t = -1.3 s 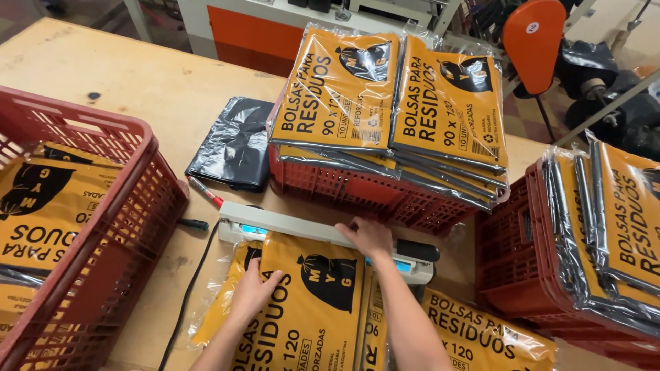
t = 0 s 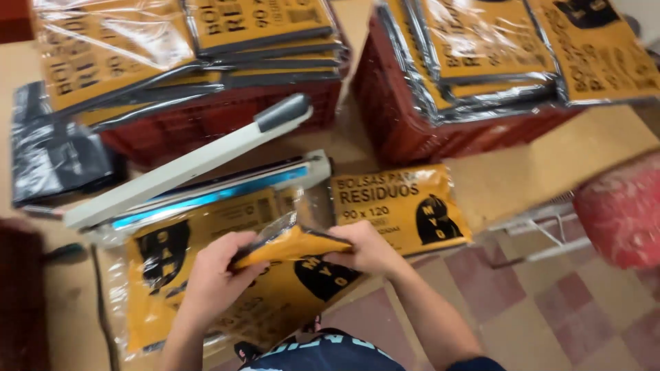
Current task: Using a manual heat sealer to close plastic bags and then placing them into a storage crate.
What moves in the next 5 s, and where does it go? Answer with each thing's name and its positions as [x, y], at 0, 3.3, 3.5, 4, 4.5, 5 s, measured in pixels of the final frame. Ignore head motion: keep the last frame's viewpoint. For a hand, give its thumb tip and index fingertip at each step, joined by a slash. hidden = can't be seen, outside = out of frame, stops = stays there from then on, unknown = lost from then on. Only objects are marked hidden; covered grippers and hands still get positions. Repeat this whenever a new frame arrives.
yellow packet of trash bags: [284, 283] [406, 212] stops
yellow packet of trash bags: hidden outside outside [241, 256] [250, 275] [251, 280]
left hand: [265, 263]/[261, 239] outside outside [104, 293]/[82, 243] [191, 232]/[181, 230] [162, 215]/[166, 216]
right hand: [324, 257]/[320, 242] outside [122, 321]/[83, 317] [274, 256]/[276, 245] [271, 198]/[277, 191] [275, 180]/[274, 179]

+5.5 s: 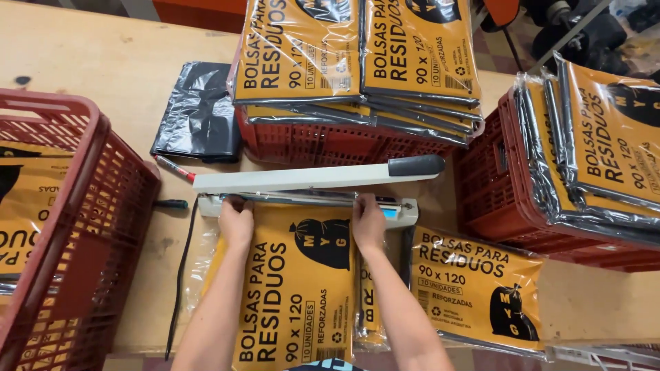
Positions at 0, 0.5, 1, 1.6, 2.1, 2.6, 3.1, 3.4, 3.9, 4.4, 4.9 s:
white heat sealer arm with black grip: [318, 176] [318, 176] [318, 176] [318, 176] [308, 189] [307, 193] [307, 195] [308, 194] [310, 187] [330, 183] [330, 183]
yellow packet of trash bags: [297, 286] [299, 282] [300, 283] [301, 283] [301, 281] [295, 282] [298, 279] [297, 279] [296, 282] [340, 312] [491, 297]
left hand: [250, 203]/[245, 201] [248, 198]/[242, 199] [248, 202]/[257, 197] [248, 198]/[242, 203] [246, 203]/[240, 206] [250, 212]/[236, 210] [266, 240]/[253, 240] [265, 241]/[243, 237] [273, 244]/[254, 235] [331, 293]/[334, 274] [438, 262]/[424, 225]
right hand: [357, 203]/[359, 202] [355, 199]/[354, 198] [355, 198]/[353, 196] [330, 194]/[336, 195] [316, 174]/[330, 181] [313, 179]/[326, 188] [308, 184]/[327, 183] [308, 184]/[327, 181] [317, 167]/[324, 170] [377, 308]/[378, 263] [547, 310]/[557, 302]

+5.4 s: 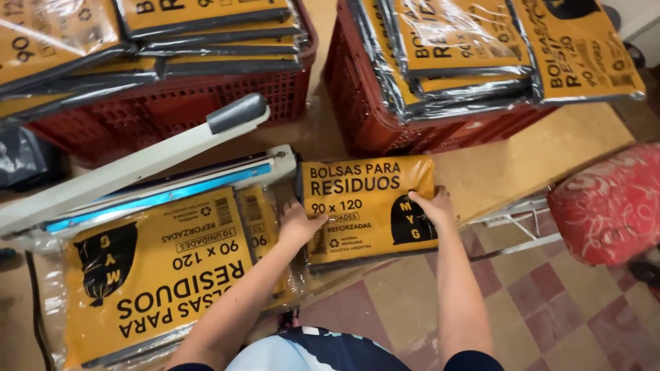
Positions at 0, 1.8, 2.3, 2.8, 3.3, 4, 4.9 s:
yellow packet of trash bags: hidden outside outside outside [174, 295] [198, 283] [204, 279]
left hand: [328, 216]/[294, 200] outside outside outside [43, 275]/[58, 268] [78, 215]/[80, 219] [110, 225]/[107, 224]
right hand: [407, 192]/[434, 189] [182, 267]/[195, 252] [87, 301]/[86, 289] outside [212, 234]/[213, 215] [217, 185]/[211, 188] [228, 177]/[223, 176]

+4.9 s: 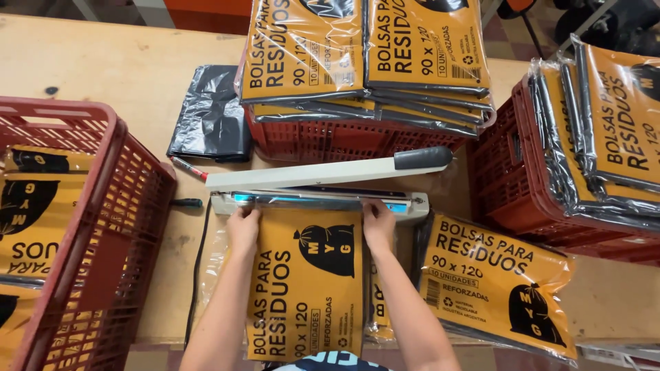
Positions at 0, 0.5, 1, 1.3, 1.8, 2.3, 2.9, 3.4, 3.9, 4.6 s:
white heat sealer arm with black grip: [328, 172] [328, 172] [328, 172] [323, 173] [316, 186] [317, 188] [317, 190] [318, 186] [334, 177] [334, 177]
yellow packet of trash bags: [307, 283] [309, 279] [307, 279] [309, 277] [311, 273] [309, 268] [308, 270] [306, 274] [328, 292] [512, 301]
left hand: [262, 210]/[259, 208] [260, 204]/[255, 204] [260, 198]/[263, 192] [261, 199]/[255, 196] [260, 198]/[253, 200] [282, 214]/[266, 214] [280, 215]/[262, 215] [286, 221]/[266, 219] [301, 242]/[299, 229] [434, 247]/[410, 209]
right hand: [367, 205]/[362, 202] [370, 200]/[372, 197] [368, 194]/[364, 192] [332, 174]/[332, 174] [319, 178]/[333, 183] [320, 178]/[336, 185] [320, 179]/[338, 187] [323, 175]/[335, 183] [363, 239]/[365, 200] [548, 321]/[555, 319]

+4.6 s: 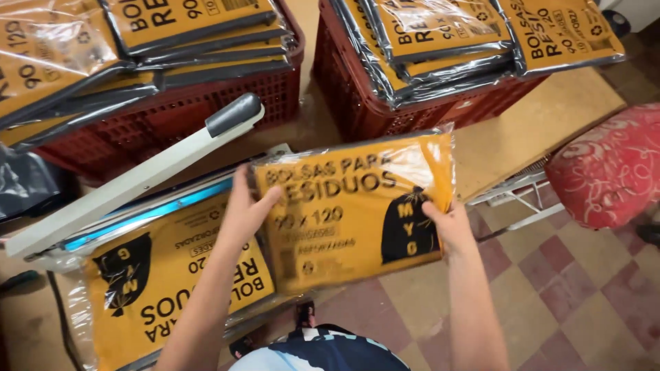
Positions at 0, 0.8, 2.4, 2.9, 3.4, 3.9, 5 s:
yellow packet of trash bags: [356, 211] [375, 198] hidden [389, 184] stops
yellow packet of trash bags: hidden hidden outside hidden outside [170, 284] [198, 288]
left hand: [283, 194]/[251, 168] [333, 209]/[298, 201] outside unknown
right hand: [415, 205]/[421, 201] [392, 178]/[418, 177] [150, 299]/[157, 286] outside [59, 299]/[67, 266] [221, 256]/[230, 234] [227, 179]/[228, 175]

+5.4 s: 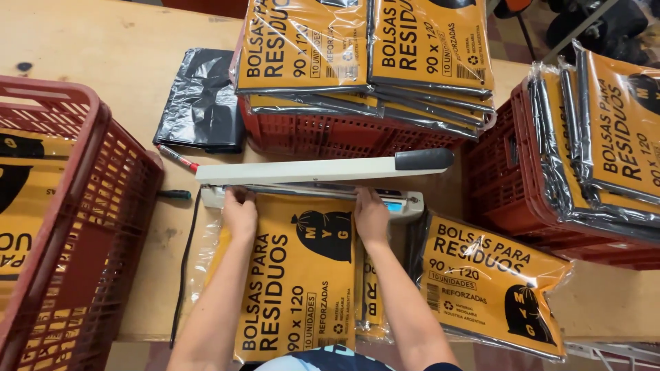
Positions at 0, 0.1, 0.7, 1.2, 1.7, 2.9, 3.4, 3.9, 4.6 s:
white heat sealer arm with black grip: [325, 168] [325, 168] [316, 177] [311, 184] [312, 183] [329, 176] stops
yellow packet of trash bags: [299, 278] [301, 278] [300, 275] [298, 276] [300, 267] [303, 283] [413, 311] [482, 282] [492, 269]
left hand: [250, 194]/[247, 192] [251, 193]/[250, 189] [250, 193]/[244, 193] [257, 202]/[247, 201] [268, 223]/[249, 224] [278, 248]/[274, 238] [367, 268]/[361, 237] [460, 258]/[435, 240] [425, 303]/[414, 269]
right hand: [360, 197]/[356, 193] [359, 195]/[356, 192] [320, 162]/[331, 164] [317, 168]/[329, 175] [315, 169]/[330, 176] [334, 229]/[335, 185] [489, 325]/[492, 310] [534, 299]/[546, 299] [524, 262]/[540, 253]

